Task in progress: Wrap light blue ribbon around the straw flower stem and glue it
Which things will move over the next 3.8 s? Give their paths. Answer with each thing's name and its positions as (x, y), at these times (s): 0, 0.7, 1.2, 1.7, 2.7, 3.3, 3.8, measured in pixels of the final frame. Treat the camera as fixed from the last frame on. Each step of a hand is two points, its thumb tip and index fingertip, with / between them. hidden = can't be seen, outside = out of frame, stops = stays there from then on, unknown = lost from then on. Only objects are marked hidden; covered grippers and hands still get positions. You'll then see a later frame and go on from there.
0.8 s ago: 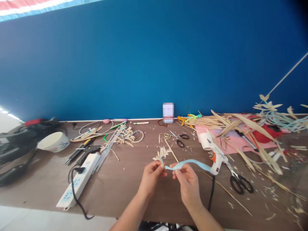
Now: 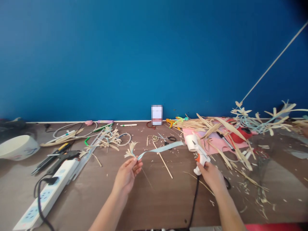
straw flower with stem: (131, 152) (144, 152) (144, 154) (144, 154) (146, 154) (144, 153) (140, 150)
light blue ribbon: (161, 149) (167, 155) (167, 153) (174, 160) (174, 156) (168, 154) (163, 150)
white hot glue gun: (202, 155) (186, 168) (172, 174) (172, 175) (171, 173) (233, 170) (224, 157)
left hand: (137, 159)/(137, 157) (147, 161)/(148, 160) (148, 163)/(148, 162) (148, 163)/(148, 163) (149, 164)/(149, 163) (148, 162)/(148, 161) (144, 159)/(143, 158)
right hand: (197, 162)/(201, 170) (183, 176)/(183, 180) (170, 184)/(168, 182) (170, 186)/(168, 174) (171, 184)/(167, 174) (217, 173)/(217, 181) (214, 159)/(219, 159)

